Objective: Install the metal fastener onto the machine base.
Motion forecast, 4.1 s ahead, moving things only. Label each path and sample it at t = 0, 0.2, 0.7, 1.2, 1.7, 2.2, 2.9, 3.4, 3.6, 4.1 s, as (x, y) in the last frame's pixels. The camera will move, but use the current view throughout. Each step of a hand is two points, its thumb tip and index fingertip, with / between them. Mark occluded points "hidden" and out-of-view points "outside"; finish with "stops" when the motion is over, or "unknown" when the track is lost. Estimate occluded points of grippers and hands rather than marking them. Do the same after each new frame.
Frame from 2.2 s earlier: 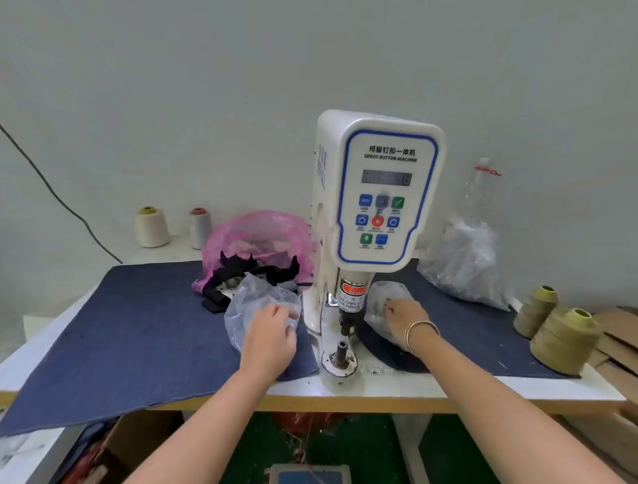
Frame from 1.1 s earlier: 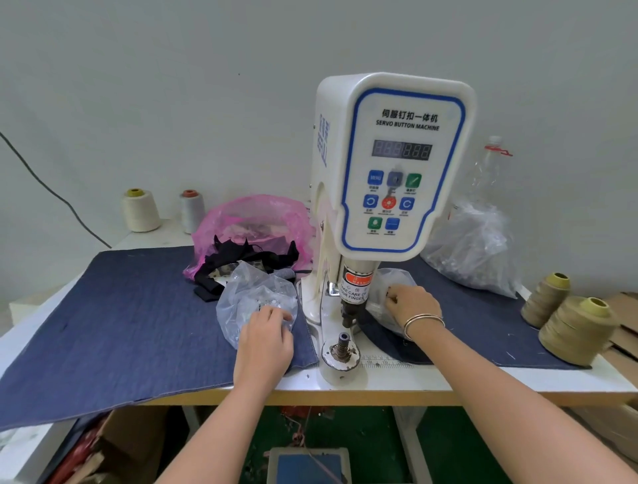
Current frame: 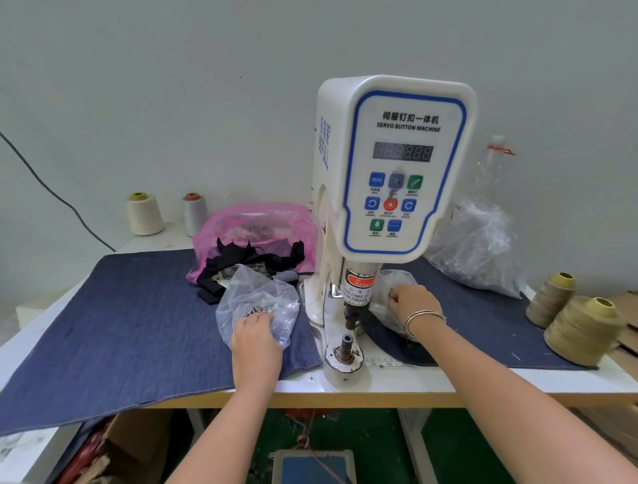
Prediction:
small metal rivet cap: hidden hidden (387, 301) (350, 326) (350, 329) (350, 329) hidden hidden hidden hidden
small metal rivet tack: hidden hidden hidden hidden hidden hidden hidden hidden (256, 304) (317, 318)
left hand: (260, 336)/(265, 311) (259, 336)/(265, 311) (261, 335)/(265, 311) (259, 336)/(265, 312) (259, 336)/(265, 312) (260, 335)/(267, 311) (247, 314)/(256, 315) (250, 309)/(256, 317) (254, 301)/(254, 309) (322, 327)/(325, 314)
right hand: (391, 295)/(393, 300) (391, 296)/(392, 300) (385, 302)/(385, 298) (344, 330)/(359, 317) (341, 335)/(356, 314) (338, 329)/(350, 311) (373, 341)/(361, 323) stops

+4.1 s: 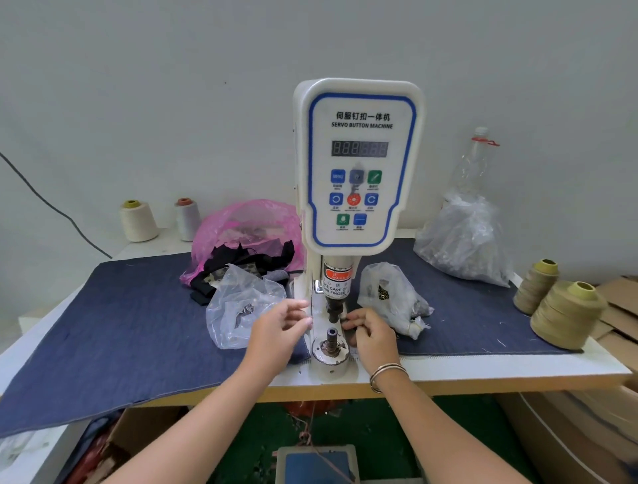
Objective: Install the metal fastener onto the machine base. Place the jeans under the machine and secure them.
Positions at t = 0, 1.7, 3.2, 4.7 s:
small metal rivet tack: (308, 314) (330, 332) hidden hidden

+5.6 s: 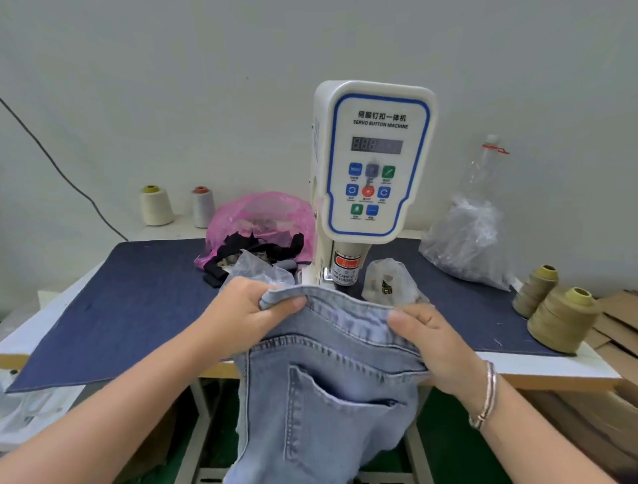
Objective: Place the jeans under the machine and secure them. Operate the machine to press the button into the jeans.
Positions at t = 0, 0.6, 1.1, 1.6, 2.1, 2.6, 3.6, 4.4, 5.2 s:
light blue jeans: (324, 384) (342, 384) (329, 394) (325, 387) (323, 384) (322, 389) (316, 374) (326, 368) (313, 394)
left hand: (306, 294)/(271, 318) (304, 389)/(263, 369) (304, 352)/(323, 344) (321, 333)/(322, 338) (322, 336)/(333, 332) (320, 364)/(328, 357) (320, 302)/(311, 313) (326, 312)/(329, 311) (302, 354)/(308, 356)
right hand: (379, 314)/(359, 332) (384, 307)/(364, 307) (362, 325)/(355, 335) (356, 307)/(353, 312) (354, 313)/(349, 319) (360, 326)/(364, 325) (352, 314)/(348, 321) (356, 314)/(354, 305) (340, 345)/(332, 346)

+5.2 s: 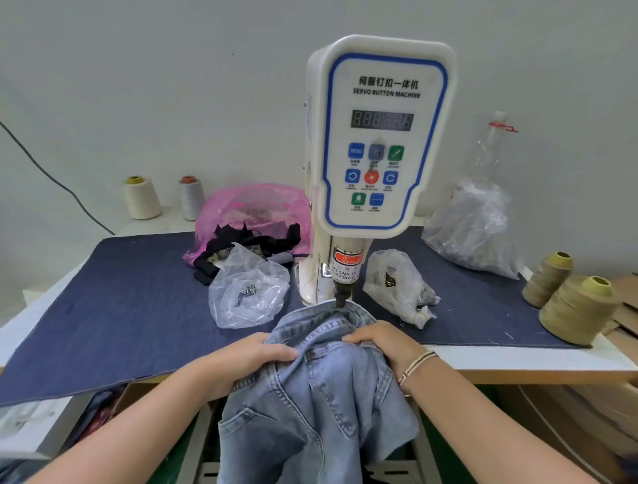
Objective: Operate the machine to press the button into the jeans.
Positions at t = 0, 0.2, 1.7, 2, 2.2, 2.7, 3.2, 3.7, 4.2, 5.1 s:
light blue jeans: (314, 399) (324, 395) (263, 333) (308, 353) (308, 373) (309, 410) (333, 393) (337, 385) stops
left hand: (300, 358)/(307, 358) (301, 346)/(306, 355) (210, 237)/(263, 200) (177, 458)/(237, 414) unknown
right hand: (341, 345)/(333, 346) (339, 330)/(343, 339) (399, 227)/(361, 214) (419, 149)/(365, 160) unknown

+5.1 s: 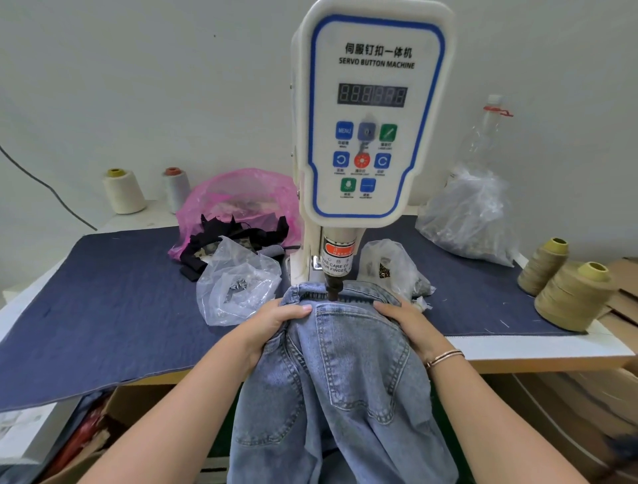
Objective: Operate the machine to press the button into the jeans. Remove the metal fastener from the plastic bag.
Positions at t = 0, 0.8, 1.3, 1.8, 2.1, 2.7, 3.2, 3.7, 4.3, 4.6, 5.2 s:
light blue jeans: (334, 381) (336, 389) (336, 389) (337, 386) (337, 388) (330, 401) (318, 409) (310, 392) (309, 395) (309, 396) (312, 406)
small metal rivet cap: hidden hidden hidden hidden hidden hidden hidden hidden hidden (389, 274) (333, 302)
left hand: (314, 310)/(321, 308) (314, 308)/(322, 307) (311, 290)/(318, 297) (310, 292)/(319, 299) (310, 292)/(320, 298) (307, 325)/(317, 319) (311, 352)/(308, 352) (301, 322)/(298, 334) (300, 323)/(290, 339) (301, 322)/(286, 336) (301, 329)/(285, 344)
right hand: (372, 302)/(359, 289) (382, 307)/(368, 284) (377, 302)/(369, 284) (376, 302)/(367, 282) (376, 302)/(366, 282) (351, 335)/(340, 322) (319, 346)/(313, 321) (385, 278)/(393, 274) (387, 273)/(387, 273) (393, 270)/(395, 273) (334, 304)/(345, 285)

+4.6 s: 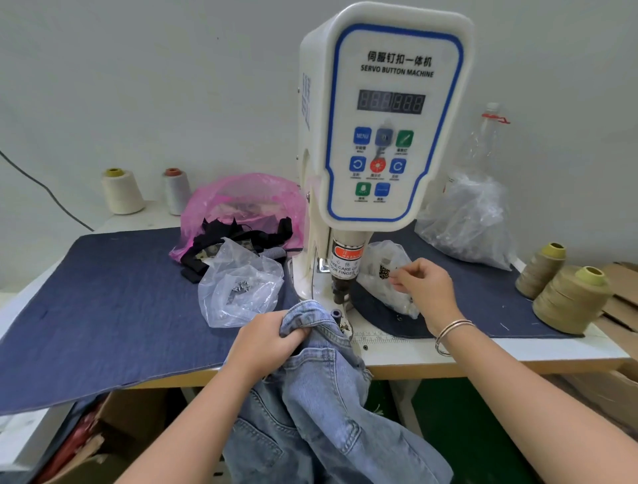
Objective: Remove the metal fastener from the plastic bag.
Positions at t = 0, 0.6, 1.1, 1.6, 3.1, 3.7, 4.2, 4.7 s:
light blue jeans: (314, 399) (318, 409) (319, 414) (303, 427) (288, 427) (296, 428) (296, 432) (313, 421)
small metal rivet cap: (392, 276) (338, 305) (338, 303) hidden hidden hidden hidden hidden
small metal rivet tack: hidden hidden hidden hidden hidden (237, 282) (268, 313) (335, 311)
left hand: (305, 324)/(291, 339) (305, 331)/(290, 347) (306, 341)/(281, 352) (303, 338)/(289, 348) (292, 338)/(294, 337) (300, 342)/(283, 348) (301, 335)/(301, 339) (307, 335)/(291, 349)
right hand: (396, 273)/(398, 276) (340, 306)/(349, 287) (339, 313)/(347, 286) (314, 336)/(296, 323) (241, 275)/(236, 269) (240, 281)/(236, 286) (264, 316)/(262, 316) (331, 308)/(333, 311)

